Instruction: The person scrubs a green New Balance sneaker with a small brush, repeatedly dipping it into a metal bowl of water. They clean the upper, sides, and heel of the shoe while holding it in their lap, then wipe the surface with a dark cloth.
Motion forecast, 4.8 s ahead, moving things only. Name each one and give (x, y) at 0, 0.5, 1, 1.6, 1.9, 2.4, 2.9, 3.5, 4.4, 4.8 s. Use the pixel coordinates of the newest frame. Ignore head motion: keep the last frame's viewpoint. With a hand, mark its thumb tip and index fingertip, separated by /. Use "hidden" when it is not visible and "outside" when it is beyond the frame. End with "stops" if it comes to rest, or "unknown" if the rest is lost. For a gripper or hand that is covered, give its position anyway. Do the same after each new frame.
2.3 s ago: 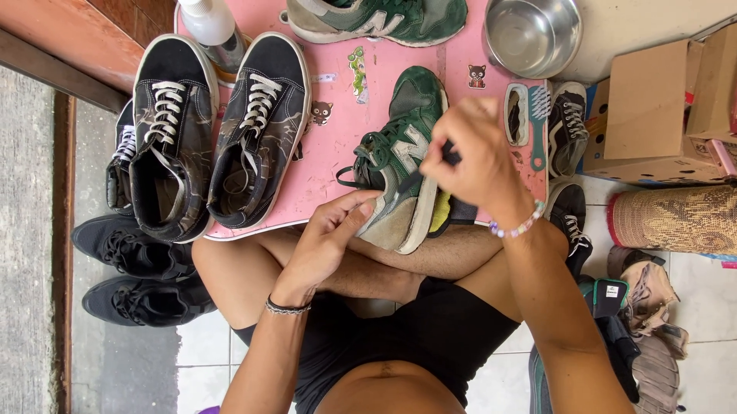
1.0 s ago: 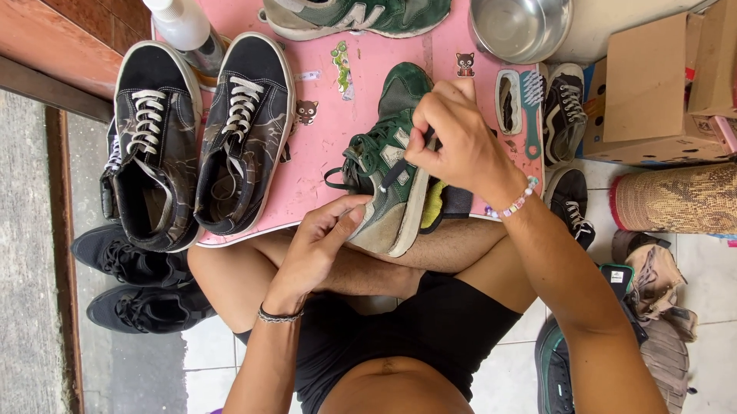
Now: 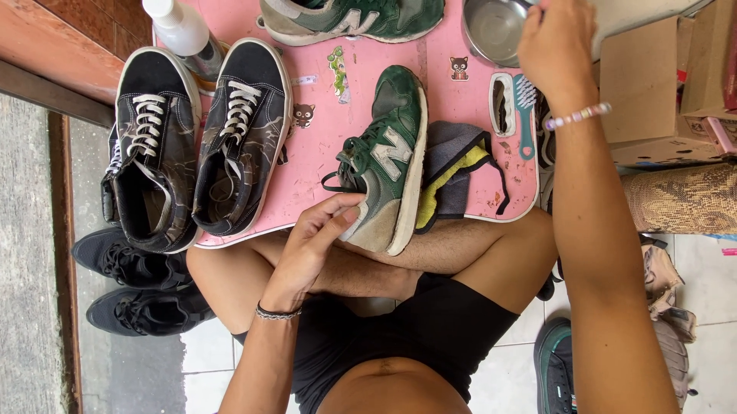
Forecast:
small dark toothbrush: (525, 7) (497, 11) (517, 4) (430, 188) (421, 184) (419, 182) (414, 199) (478, 151) (500, 17) (501, 17)
left hand: (350, 217)/(368, 200) (348, 221)/(363, 195) (354, 224)/(365, 195) (381, 247)/(385, 206) (379, 242)/(382, 206) (378, 239)/(383, 205) (376, 239)/(381, 203) (365, 223)/(376, 202) (359, 211)/(375, 207) (370, 212)/(384, 201)
right hand: (536, 14)/(533, 15) (516, 19)/(511, 17) (528, 17)/(528, 13) (430, 195)/(446, 185) (426, 189)/(444, 182) (428, 183)/(441, 183) (420, 202)/(433, 196) (463, 146)/(482, 146) (510, 25)/(513, 14) (513, 25)/(516, 14)

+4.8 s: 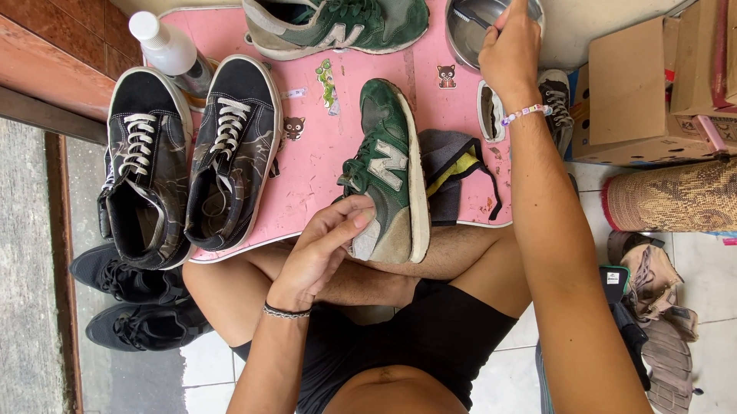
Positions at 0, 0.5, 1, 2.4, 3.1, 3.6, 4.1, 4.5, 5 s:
green New Balance sneaker: (387, 168) (389, 169) (394, 175) (399, 177) (395, 175) (398, 173) (389, 172) (379, 172) (381, 171)
small dark toothbrush: (486, 25) (494, 21) (459, 207) (437, 223) (451, 233) (445, 248) (506, 40) (484, 23) (482, 25)
left hand: (363, 220)/(377, 209) (369, 216)/(382, 207) (386, 225)/(392, 219) (398, 230)/(398, 225) (397, 226)/(396, 223) (396, 225)/(400, 214) (392, 225)/(398, 202) (381, 227)/(388, 204) (380, 224)/(386, 205)
right hand: (497, 33)/(501, 22) (504, 31)/(504, 19) (470, 216)/(477, 211) (443, 230)/(448, 233) (459, 244)/(468, 250) (456, 254)/(463, 261) (512, 45)/(518, 47) (493, 30)/(495, 33) (491, 32)/(493, 32)

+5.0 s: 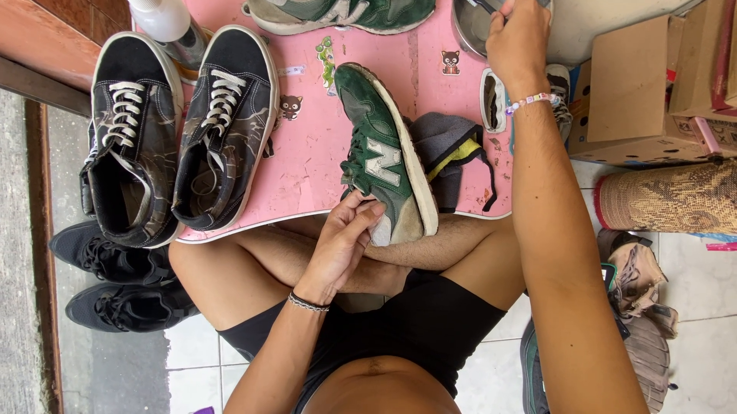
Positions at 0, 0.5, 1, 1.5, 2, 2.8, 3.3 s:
small dark toothbrush: (491, 10) (512, 14) (457, 142) (427, 212) (432, 206) (415, 214) (423, 225)
right hand: (499, 18)/(501, 18) (517, 25)/(521, 27) (471, 153)/(474, 150) (447, 210)/(458, 226) (447, 205)/(459, 221) (444, 213)/(444, 229) (449, 224)/(452, 242)

